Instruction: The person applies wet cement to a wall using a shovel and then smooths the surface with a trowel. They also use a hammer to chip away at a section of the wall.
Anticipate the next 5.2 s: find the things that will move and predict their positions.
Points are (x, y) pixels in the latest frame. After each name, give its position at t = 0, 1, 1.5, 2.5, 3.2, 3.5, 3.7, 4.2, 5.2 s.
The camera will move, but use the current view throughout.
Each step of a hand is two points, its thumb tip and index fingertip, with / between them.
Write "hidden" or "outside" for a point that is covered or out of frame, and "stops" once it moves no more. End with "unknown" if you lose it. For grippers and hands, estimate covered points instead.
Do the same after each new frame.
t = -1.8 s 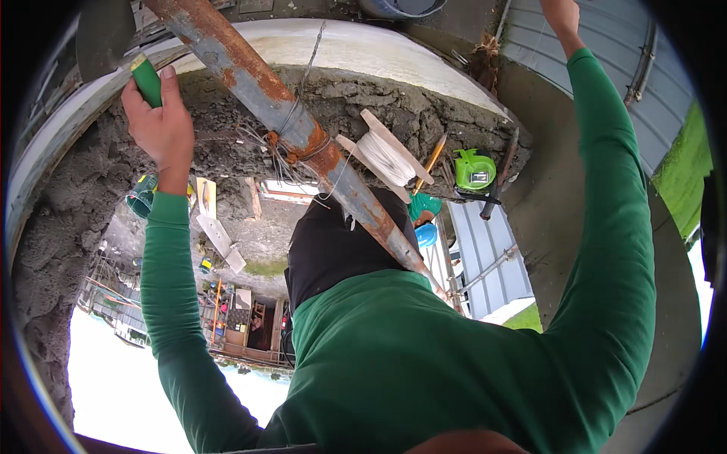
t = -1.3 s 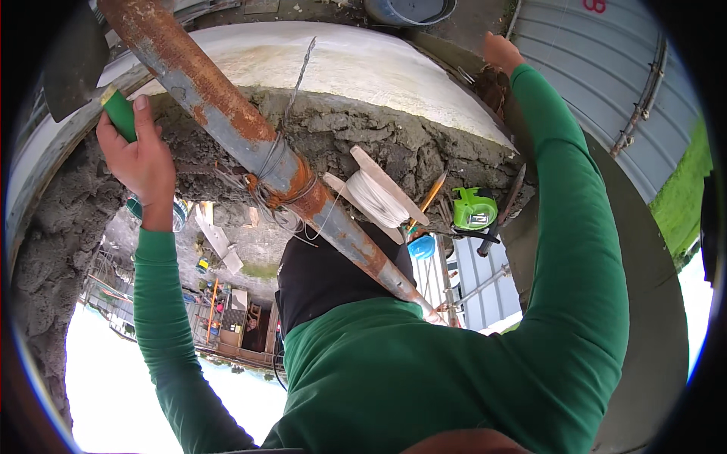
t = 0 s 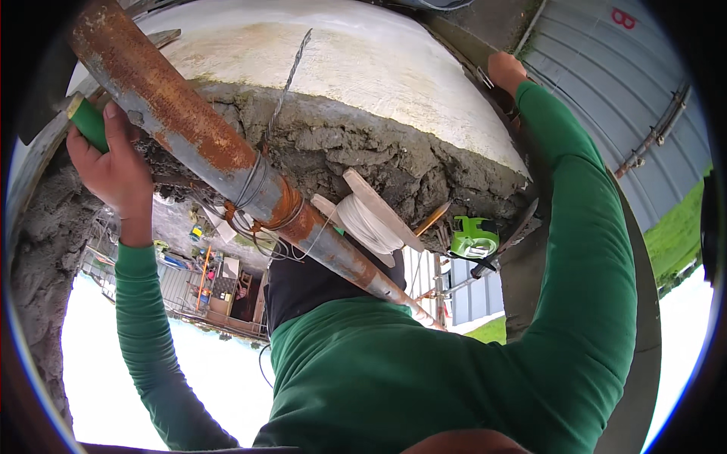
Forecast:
green-handled steel trowel: (61, 92) (63, 98) (67, 81) (70, 87) (72, 81) (73, 79) (73, 84) (73, 79) (67, 72)
left hand: (115, 99)/(97, 98) (112, 107)/(96, 107) (117, 95)/(101, 98) (117, 95)/(103, 97) (123, 88)/(105, 90) (125, 89)/(105, 92) (124, 90)/(106, 93) (125, 89)/(107, 91) (127, 80)/(95, 84)
right hand: (495, 66)/(496, 65) (505, 55)/(517, 57) (512, 93)/(517, 88) (511, 83)/(513, 81) (513, 93)/(522, 90) (509, 100)/(515, 95) (509, 97)/(513, 92) (507, 99)/(513, 98) (549, 29)/(565, 35)

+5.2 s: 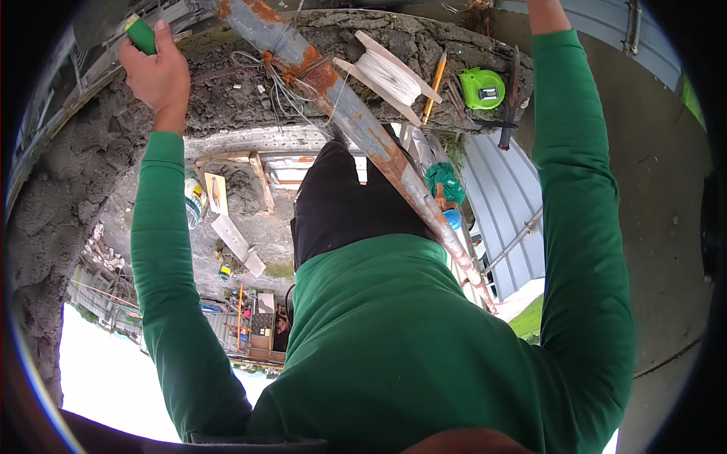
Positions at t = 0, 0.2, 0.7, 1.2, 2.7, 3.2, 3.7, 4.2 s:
green-handled steel trowel: (119, 17) (111, 32) (165, 124) (220, 192) hidden (275, 201) (272, 206) (269, 212)
left hand: (170, 23)/(136, 37) (167, 20)/(131, 34) (147, 37)/(124, 36) (250, 201)/(239, 201) (279, 189)/(279, 192) (298, 204)/(298, 199) (310, 213)/(312, 212) (282, 216)/(284, 215)
right hand: outside outside (407, 189)/(439, 170) (412, 175)/(442, 167) (404, 150)/(423, 137) (422, 154)/(449, 136) (433, 156)/(466, 144) (434, 164)/(467, 157)

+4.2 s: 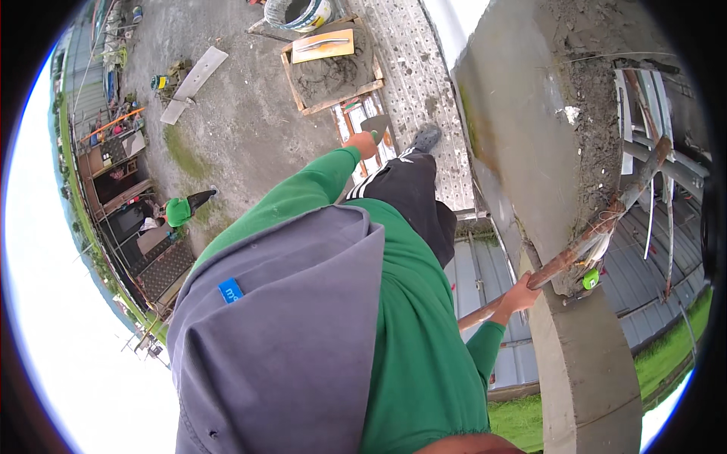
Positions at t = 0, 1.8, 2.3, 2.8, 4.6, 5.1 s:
green-handled steel trowel: (374, 127) (335, 91) (335, 91) (335, 91) hidden hidden
left hand: (374, 144)/(366, 144) (367, 83)/(361, 78) (463, 134)/(457, 127) (513, 168)/(523, 170) (543, 299)/(546, 302) (486, 227)/(487, 234)

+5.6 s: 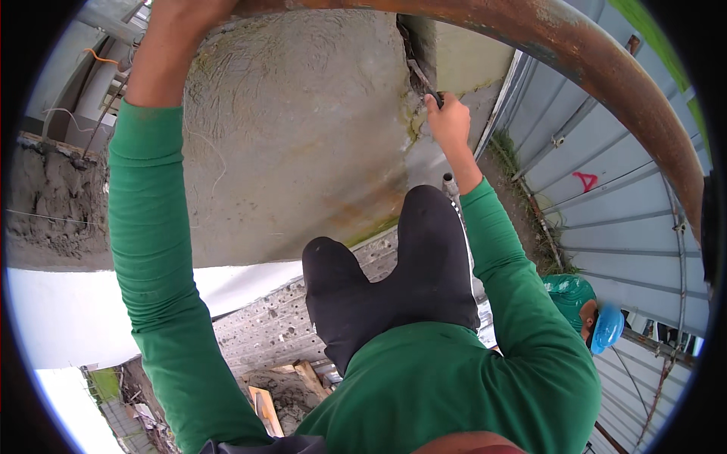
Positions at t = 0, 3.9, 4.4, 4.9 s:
steel chisel with black grip: (425, 83) (431, 83) (423, 68) (420, 72)
right hand: (432, 98)/(442, 103) (423, 80)/(427, 88) (420, 70)/(425, 76) (425, 69)/(425, 75)

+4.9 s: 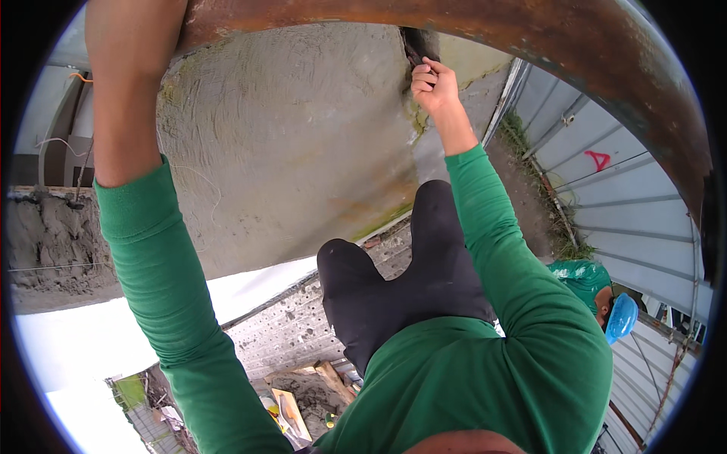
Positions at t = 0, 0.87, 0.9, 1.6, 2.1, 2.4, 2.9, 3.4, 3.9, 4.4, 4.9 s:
steel chisel with black grip: (420, 61) (419, 59) (419, 59) (423, 53) (410, 44) (406, 52) (449, 150) (482, 222) (441, 99) (432, 87) (431, 94)
right hand: (426, 58)/(427, 65) (428, 71)/(425, 79) (427, 70)/(425, 77) (436, 64)/(424, 64) (417, 49)/(411, 52) (415, 60)/(420, 64) (464, 165)/(468, 164) (479, 232)/(479, 237) (449, 114)/(457, 113) (436, 95)/(447, 100) (434, 101)/(436, 112)

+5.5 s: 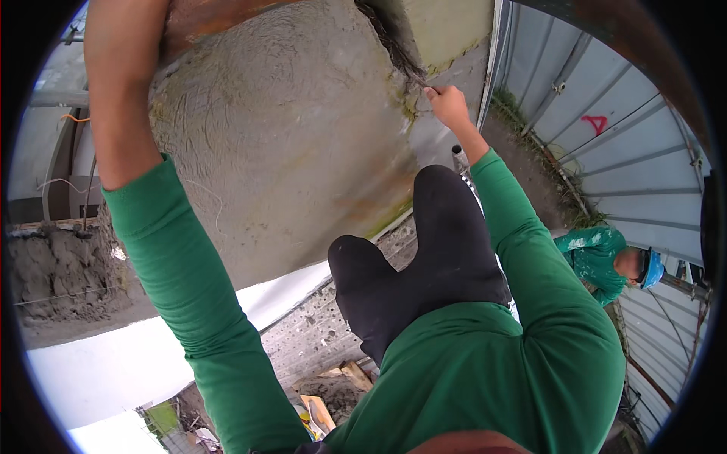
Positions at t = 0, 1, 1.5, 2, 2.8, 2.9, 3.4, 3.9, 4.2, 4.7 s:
steel chisel with black grip: (418, 81) (429, 74) (418, 79) (424, 72) (417, 71) (416, 75) (422, 74) (407, 62) (411, 67) (416, 62)
right hand: (425, 90)/(431, 96) (428, 82)/(435, 87) (432, 90)/(434, 100) (430, 78)/(436, 83) (424, 81)/(426, 92) (426, 80)/(429, 91) (429, 80)/(433, 91) (415, 68)/(414, 79) (420, 67)/(414, 78) (426, 65)/(424, 82)

